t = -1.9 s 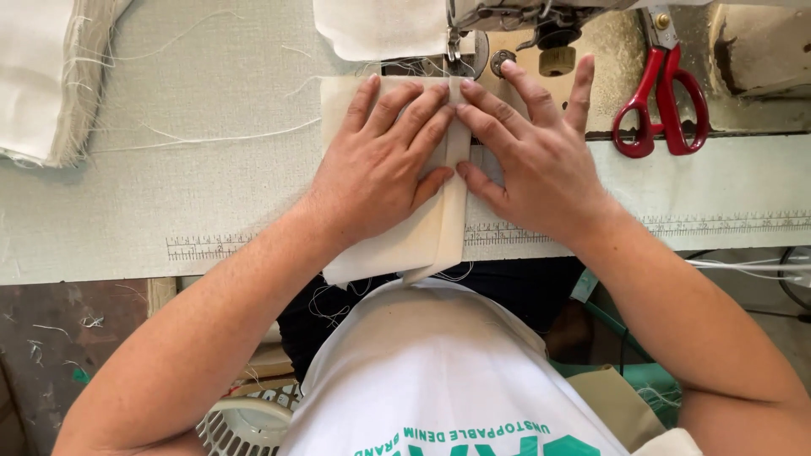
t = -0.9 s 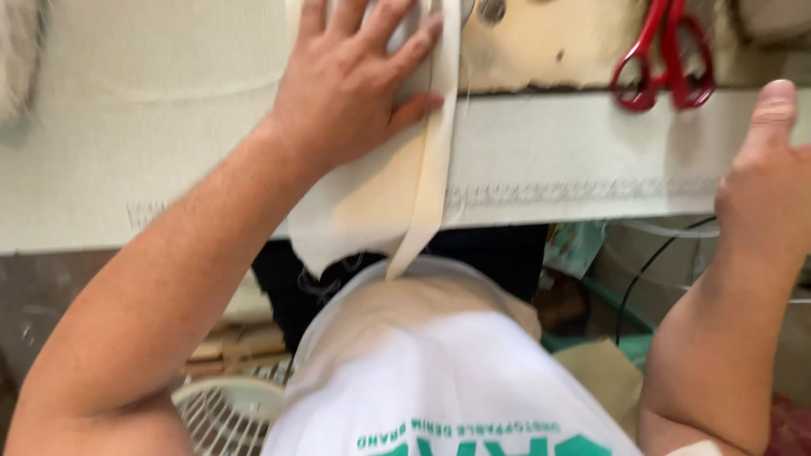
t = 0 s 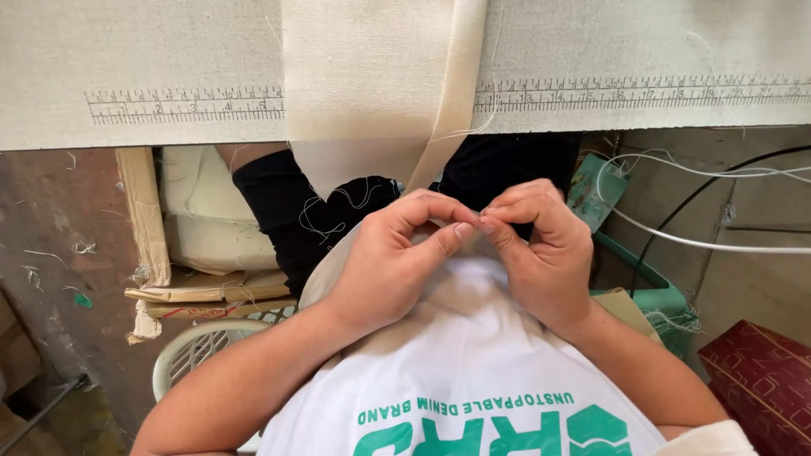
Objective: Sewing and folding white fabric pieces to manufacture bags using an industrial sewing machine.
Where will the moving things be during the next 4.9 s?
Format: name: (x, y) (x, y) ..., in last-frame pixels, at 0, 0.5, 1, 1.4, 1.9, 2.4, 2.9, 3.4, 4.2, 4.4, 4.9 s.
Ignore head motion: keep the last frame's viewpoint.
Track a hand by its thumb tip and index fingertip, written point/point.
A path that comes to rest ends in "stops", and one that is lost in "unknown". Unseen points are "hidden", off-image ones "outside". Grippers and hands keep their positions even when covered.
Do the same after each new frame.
white fabric piece: (378, 82) (378, 82) (378, 82) (378, 82) (381, 63) (376, 61) (380, 63) (386, 32) outside outside (388, 39)
loose white thread: (492, 108) (492, 108) (492, 108) (492, 108) (492, 108) (492, 108) (492, 108) (492, 108) outside outside outside
left hand: (467, 228)/(477, 224) (474, 241)/(461, 240) (469, 234)/(475, 227) (462, 241)/(469, 245) (426, 181)/(408, 165) (431, 188)/(435, 205) (462, 86)/(425, 43) (458, 80)/(458, 17) (481, 12)/outside (473, 32)/outside (456, 190)/(435, 131)
right hand: (482, 218)/(491, 222) (471, 229)/(485, 232) (475, 229)/(481, 228) (474, 234)/(473, 245) (523, 168)/(521, 160) (484, 139)/(446, 133) (464, 137)/(456, 145) (479, 152)/(458, 148) (511, 63)/(486, 37) outside (504, 53)/(509, 52)

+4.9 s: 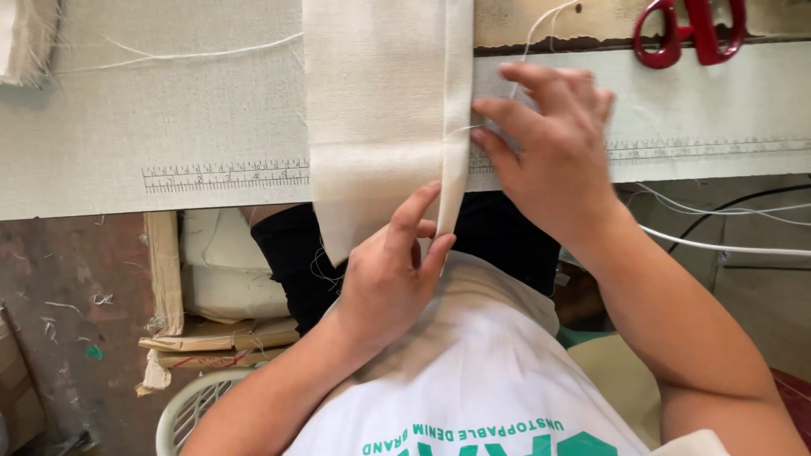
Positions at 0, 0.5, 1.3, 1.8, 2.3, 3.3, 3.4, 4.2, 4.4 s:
white fabric piece: (387, 124) (378, 126) (394, 112) (396, 53) (386, 66) (388, 11) (384, 18) (383, 41) (384, 24)
left hand: (450, 235)/(428, 188) (437, 250)/(407, 174) (457, 154)/(452, 89) (470, 138)/(457, 78) (455, 172)/(435, 113) (458, 132)/(453, 61) (458, 118)/(451, 47) (443, 153)/(434, 97) (445, 151)/(440, 101)
right hand: (483, 124)/(486, 123) (534, 230)/(533, 216) (474, 229)/(447, 204) (476, 198)/(456, 178) (516, 183)/(495, 165) (467, 156)/(460, 136) (468, 145)/(461, 125) (481, 174)/(457, 153) (467, 176)/(455, 155)

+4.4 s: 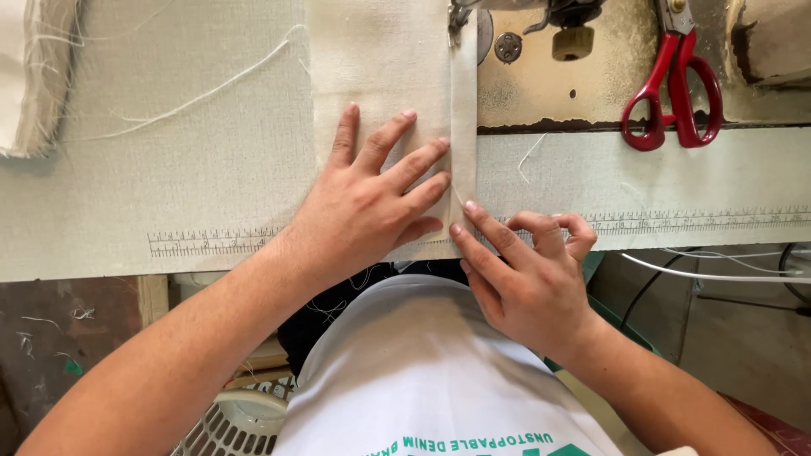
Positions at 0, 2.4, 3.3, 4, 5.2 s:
white fabric piece: (393, 124) (377, 5) stops
white fabric piece: (13, 73) outside (383, 211) (406, 211) (397, 212)
left hand: (444, 221)/(441, 174) (9, 80)/outside (253, 119)/(160, 21) (233, 159)/(251, 167) (232, 146)/(237, 142)
right hand: (466, 250)/(454, 229) (527, 166)/(534, 131) (517, 250)/(516, 222) (601, 177)/(597, 177) (579, 185)/(582, 175)

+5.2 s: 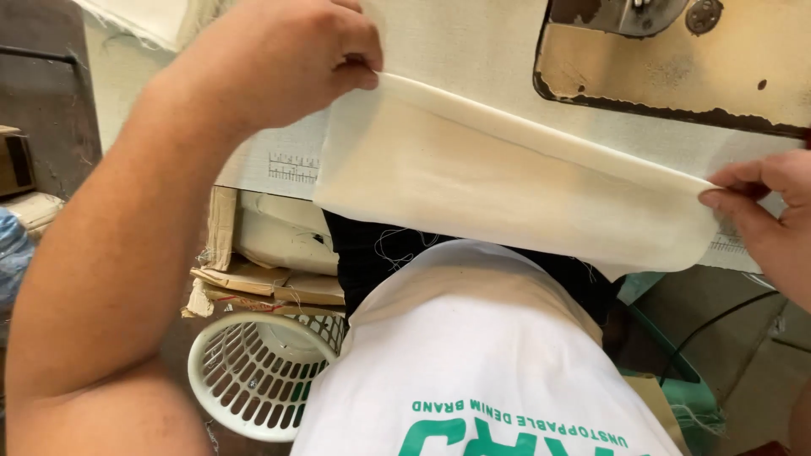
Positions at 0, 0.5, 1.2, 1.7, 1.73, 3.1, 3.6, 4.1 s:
white fabric piece: (507, 177) (506, 175) (491, 176) (486, 182) (488, 182) (533, 111) (528, 114) (533, 168)
left hand: (361, 74)/(364, 71) (359, 64)/(365, 61) (373, 48)/(373, 63) (353, 80)/(350, 96) (347, 89)/(342, 104) (599, 138)/(636, 21) (604, 140)/(633, 17) (591, 266)/(592, 275)
right hand: (706, 189)/(714, 178) (705, 189)/(715, 183) (701, 200)/(698, 209) (667, 247)/(672, 236) (662, 245)/(672, 238) (602, 104)/(650, 10) outside (655, 307)/(656, 301)

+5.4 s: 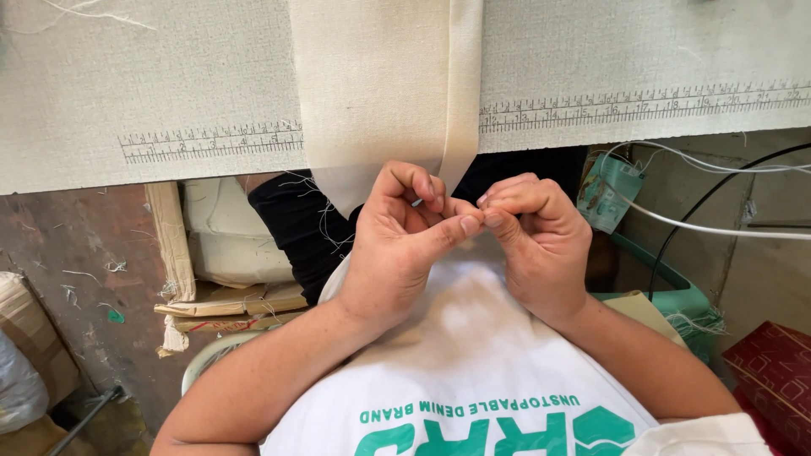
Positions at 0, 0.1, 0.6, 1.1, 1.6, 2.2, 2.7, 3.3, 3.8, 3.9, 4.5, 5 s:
white fabric piece: (387, 91) (387, 91) (387, 91) (387, 91) (381, 75) (385, 67) (389, 81) (390, 71) (388, 24) (385, 17) (386, 53) (385, 63)
left hand: (470, 224)/(424, 200) (470, 228)/(432, 199) (465, 228)/(436, 187) (456, 231)/(460, 222) (434, 206)/(412, 195) (447, 206)/(446, 215) (448, 88)/(452, 42) (465, 12)/outside (477, 68)/outside (476, 50)/outside (463, 189)/(427, 117) (450, 181)/(438, 71)
right hand: (489, 211)/(495, 214) (486, 212)/(493, 215) (483, 220)/(483, 217) (476, 230)/(475, 229) (537, 177)/(528, 179) (481, 149)/(450, 152) (467, 152)/(459, 156) (483, 159)/(465, 158) (483, 152)/(469, 135) (481, 131)/(466, 118) (545, 124)/(542, 119) (483, 165)/(453, 152)

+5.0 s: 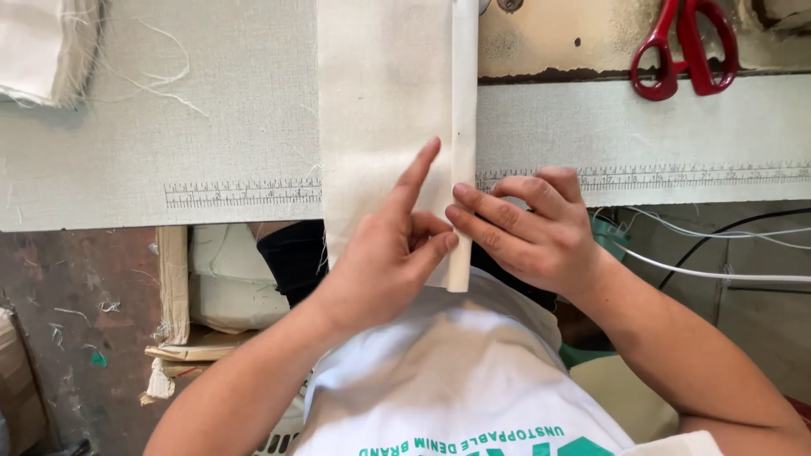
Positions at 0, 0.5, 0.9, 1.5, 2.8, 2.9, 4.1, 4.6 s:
white fabric piece: (397, 139) (398, 137) (399, 139) (402, 128) (400, 102) (399, 97) outside outside
left hand: (447, 234)/(438, 147) (456, 123)/(455, 77) (473, 94)/(474, 27) (472, 160)/(463, 94) (472, 181)/(464, 88) (471, 182)/(467, 90) (451, 54)/outside outside
right hand: (474, 222)/(450, 210) (473, 237)/(453, 218) (479, 243)/(449, 231) (475, 258)/(457, 243) (483, 221)/(464, 205) (482, 222)/(462, 205) (489, 93)/(465, 74) (597, 59)/(584, 21)

